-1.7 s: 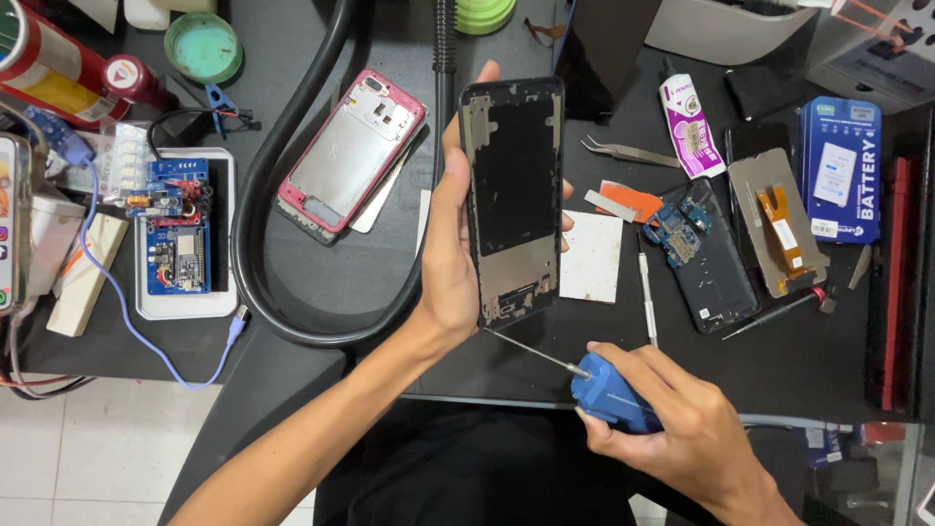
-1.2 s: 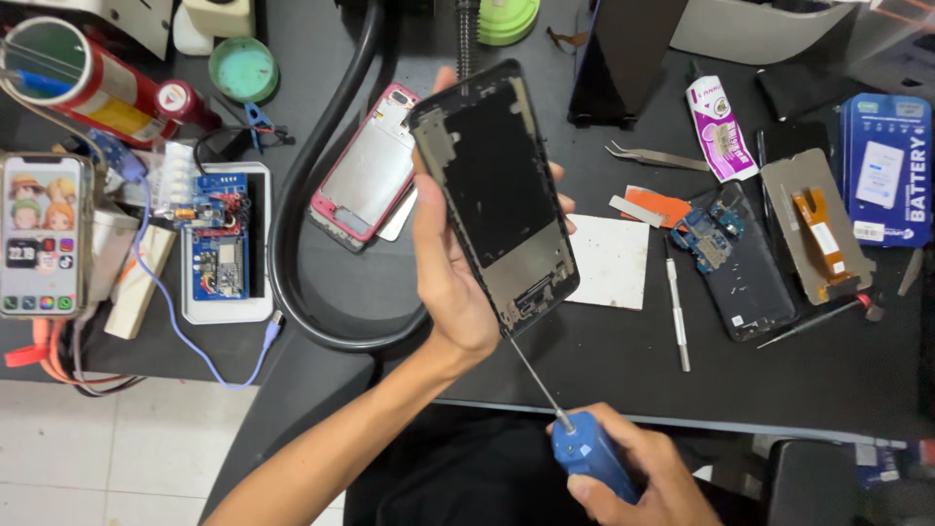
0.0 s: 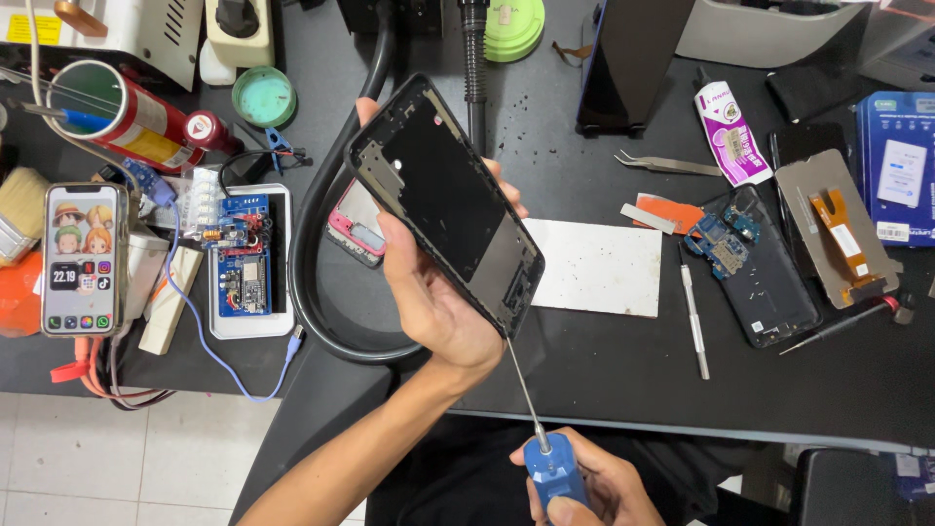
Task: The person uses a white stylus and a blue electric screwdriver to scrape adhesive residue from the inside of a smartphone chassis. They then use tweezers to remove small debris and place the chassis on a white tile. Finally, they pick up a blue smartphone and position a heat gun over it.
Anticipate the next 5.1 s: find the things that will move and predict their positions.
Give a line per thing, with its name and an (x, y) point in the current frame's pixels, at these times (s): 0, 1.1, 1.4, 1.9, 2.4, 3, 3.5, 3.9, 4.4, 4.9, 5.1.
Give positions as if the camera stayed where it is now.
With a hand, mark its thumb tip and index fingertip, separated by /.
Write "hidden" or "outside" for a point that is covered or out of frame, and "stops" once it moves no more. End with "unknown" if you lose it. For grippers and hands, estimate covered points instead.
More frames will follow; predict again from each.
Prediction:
black smartphone chassis: (447, 205) (487, 211) (544, 208) (564, 246) (575, 294) (527, 353) (529, 341) (531, 332) (531, 331) stops
blue electric screwdriver: (555, 475) (576, 451) (634, 403) (677, 335) (663, 327) (717, 368) (757, 380) (750, 367) (739, 380) (718, 404) (707, 411)
left hand: (376, 225)/(419, 139) (434, 218)/(427, 131) (574, 227)/(441, 127) (615, 304)/(490, 177) (562, 356)/(524, 222) (511, 270)/(587, 270) (513, 275)/(584, 315) (510, 271)/(580, 310) (510, 266)/(580, 304) (502, 259)/(577, 291) (501, 259)/(576, 288)
right hand: (554, 502)/(528, 460) (585, 461)/(535, 410) (689, 351)/(593, 316) (747, 285)/(650, 260) (690, 296)/(624, 266) (702, 367)/(673, 314) (722, 399)/(734, 330) (724, 380)/(738, 318) (710, 406)/(723, 328) (690, 441)/(697, 352) (683, 441)/(687, 359)

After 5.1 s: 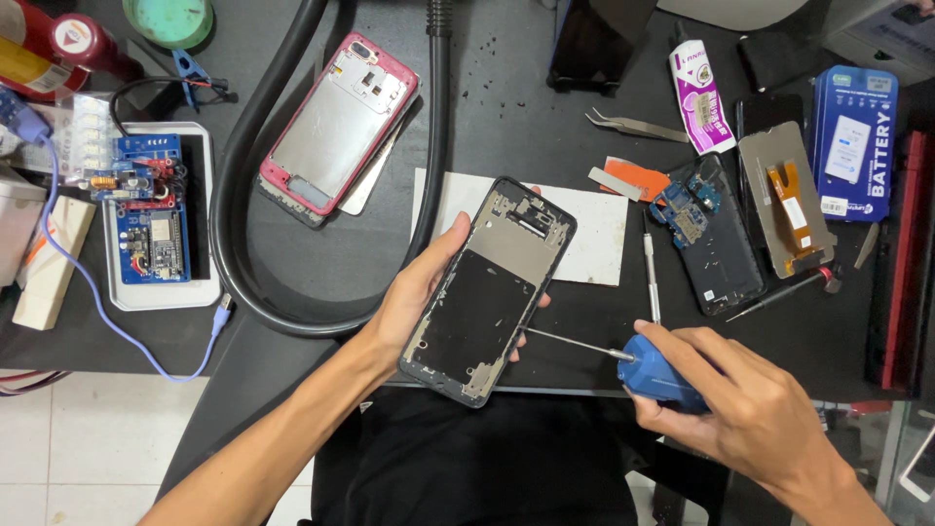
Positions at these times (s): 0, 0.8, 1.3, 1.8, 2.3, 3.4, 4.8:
black smartphone chassis: (488, 292) (480, 278) (474, 270) (465, 253) (464, 249) (466, 248) (461, 240)
blue electric screwdriver: (662, 374) (657, 356) (642, 367) (631, 375) (630, 370) (629, 373) (605, 405)
left hand: (461, 219)/(540, 252) (444, 206)/(527, 227) (439, 198)/(520, 221) (424, 186)/(507, 206) (422, 184)/(502, 192) (426, 189)/(503, 212) (406, 188)/(494, 207)
right hand: (636, 403)/(646, 324) (629, 380)/(637, 308) (619, 399)/(624, 321) (609, 409)/(612, 331) (610, 401)/(609, 321) (612, 409)/(608, 327) (579, 433)/(573, 365)

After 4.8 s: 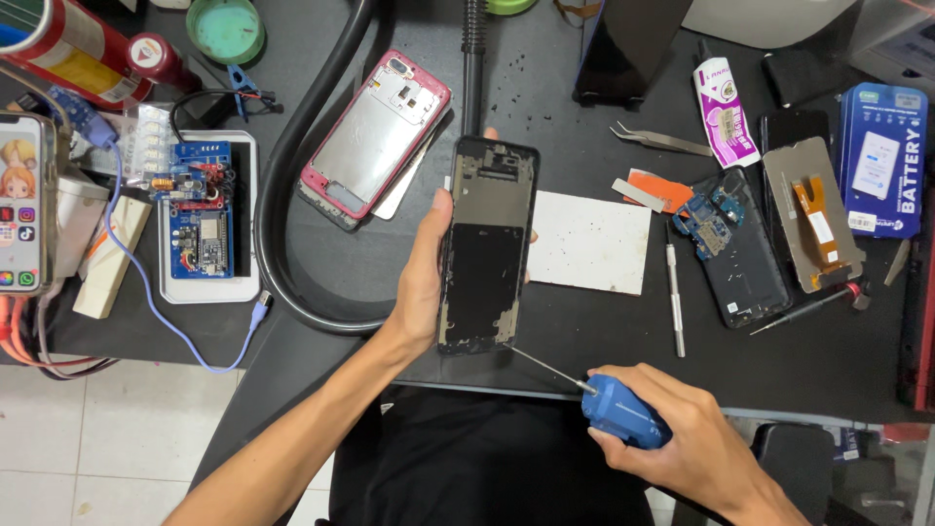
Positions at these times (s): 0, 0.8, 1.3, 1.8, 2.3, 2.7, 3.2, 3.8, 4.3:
black smartphone chassis: (488, 244) (465, 232) (454, 227) (451, 226) (453, 227) (452, 229) (449, 228) (453, 224) (455, 224)
blue electric screwdriver: (625, 412) (622, 403) (588, 410) (588, 409) (582, 412) (580, 416) (576, 416) (581, 415) (569, 421)
left hand: (438, 193)/(520, 213) (461, 209)/(494, 189) (444, 203)/(478, 193) (441, 205)/(470, 191) (444, 208)/(469, 190) (440, 206)/(468, 189) (433, 204)/(462, 192) (430, 210)/(471, 192) (393, 213)/(499, 212)
right hand: (598, 439)/(593, 371) (590, 416)/(609, 361) (555, 421)/(575, 369) (553, 419)/(572, 370) (549, 420)/(570, 372) (547, 424)/(566, 375) (542, 425)/(561, 376) (547, 424)/(567, 374) (536, 436)/(556, 379)

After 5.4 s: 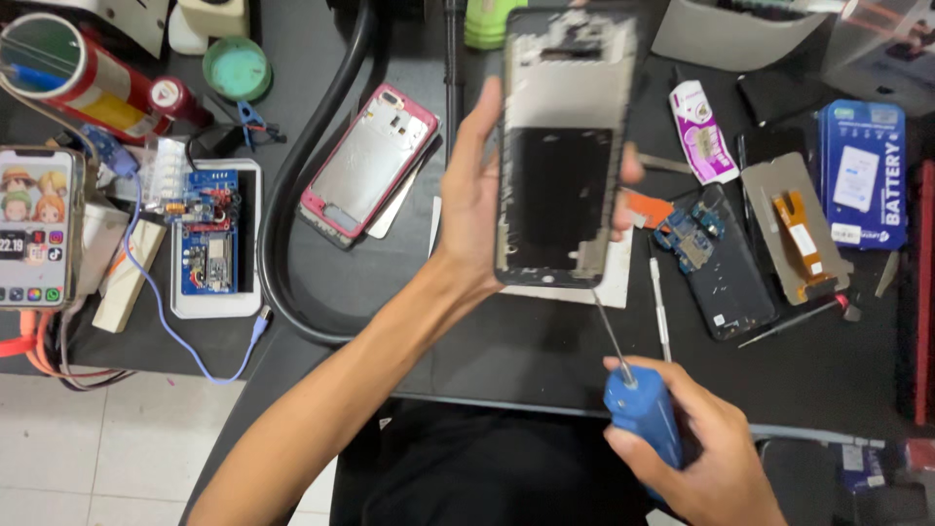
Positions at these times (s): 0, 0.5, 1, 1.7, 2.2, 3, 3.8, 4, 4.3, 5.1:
black smartphone chassis: (564, 149) (656, 161) (643, 109) (558, 109) (559, 109) (570, 107) (594, 111) (596, 113) (608, 119) (595, 117)
blue electric screwdriver: (644, 416) (626, 453) (636, 428) (642, 400) (644, 400) (644, 403) (648, 404) (648, 404) (649, 404) (653, 414)
left hand: (482, 86)/(615, 125) (566, 80)/(719, 147) (564, 86)/(668, 114) (482, 77)/(608, 107) (483, 84)/(611, 112) (497, 88)/(618, 113) (519, 103)/(630, 122) (523, 104)/(631, 126) (535, 112)/(629, 116) (512, 83)/(643, 114)
right hand: (617, 441)/(621, 373) (611, 478)/(597, 425) (605, 441)/(618, 382) (600, 406)/(630, 350) (601, 406)/(632, 351) (603, 410)/(633, 355) (607, 414)/(637, 354) (607, 412)/(637, 355) (607, 414)/(638, 354) (608, 419)/(637, 362)

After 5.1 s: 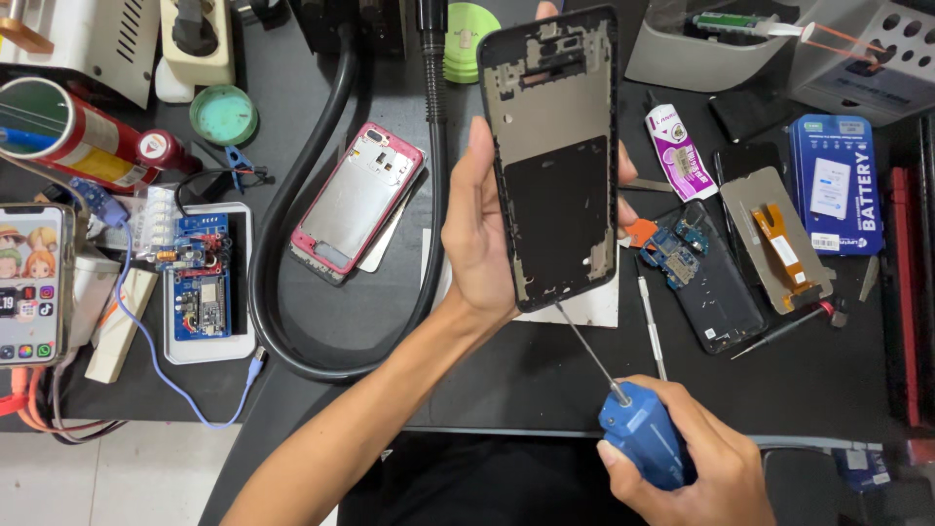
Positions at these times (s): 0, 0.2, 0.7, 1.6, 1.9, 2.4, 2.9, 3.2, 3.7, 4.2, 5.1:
black smartphone chassis: (554, 158) (552, 159) (548, 156) (543, 157) (535, 158) (543, 164) (557, 165) (555, 163) (582, 184) (618, 221) (541, 333)
blue electric screwdriver: (644, 435) (629, 437) (621, 439) (571, 462) (556, 461) (562, 458) (672, 433) (688, 440) (675, 453) (704, 456) (674, 424)
left hand: (473, 131)/(599, 152) (469, 128)/(600, 145) (466, 132)/(600, 148) (447, 134)/(597, 141) (443, 139)/(591, 150) (451, 148)/(601, 162) (467, 108)/(614, 151) (467, 105)/(613, 151) (482, 121)/(641, 159) (512, 138)/(678, 182) (499, 247)/(591, 294)
right hand: (601, 445)/(625, 384) (591, 444)/(615, 386) (580, 447)/(605, 389) (556, 477)/(541, 432) (544, 476)/(526, 431) (548, 474)/(536, 415) (634, 447)/(654, 382) (647, 443)/(676, 383) (635, 465)/(651, 397) (663, 466)/(681, 396) (642, 438)/(661, 371)

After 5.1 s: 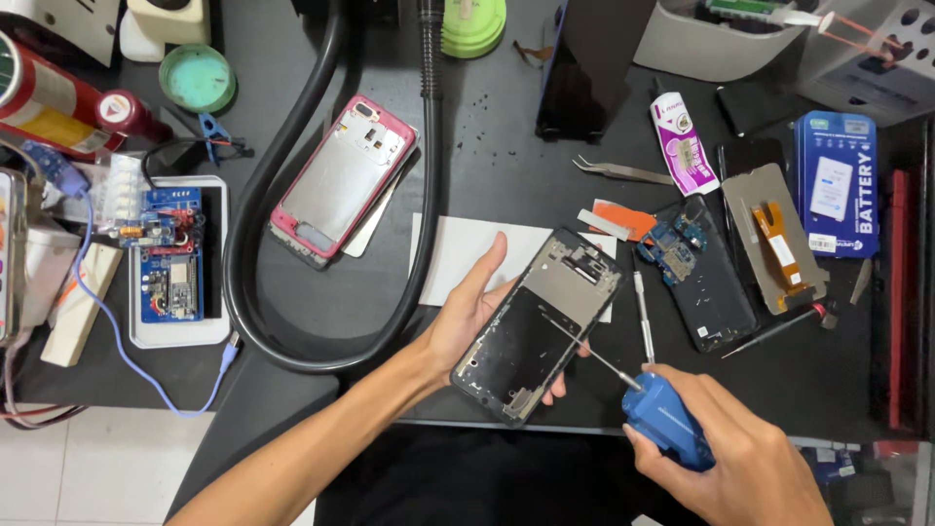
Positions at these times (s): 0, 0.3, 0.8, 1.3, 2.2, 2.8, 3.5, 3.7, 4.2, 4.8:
black smartphone chassis: (536, 327) (537, 330) (538, 333) (542, 338) (534, 332) (554, 307) (540, 297) stops
blue electric screwdriver: (668, 421) (653, 404) (653, 410) (650, 415) (662, 395) (842, 348) (828, 378) stops
curved metal tweezers: (625, 171) (625, 171) (625, 171) (625, 171) (625, 171) (625, 171) (609, 171) (613, 161) (629, 223) (561, 306)
left hand: (495, 237)/(588, 288) (495, 239)/(591, 288) (496, 248)/(585, 283) (504, 254)/(587, 287) (500, 256)/(576, 288) (513, 247)/(591, 286) (500, 235)/(581, 261) (498, 236)/(575, 254) (496, 237)/(569, 253) (492, 240)/(555, 252)
right hand: (634, 433)/(654, 366) (623, 417)/(644, 354) (622, 427)/(639, 364) (621, 435)/(636, 367) (629, 400)/(665, 347) (809, 332)/(870, 334) (623, 180)/(627, 155) (619, 176)/(625, 166) (612, 237)/(630, 212) (549, 317)/(562, 305)

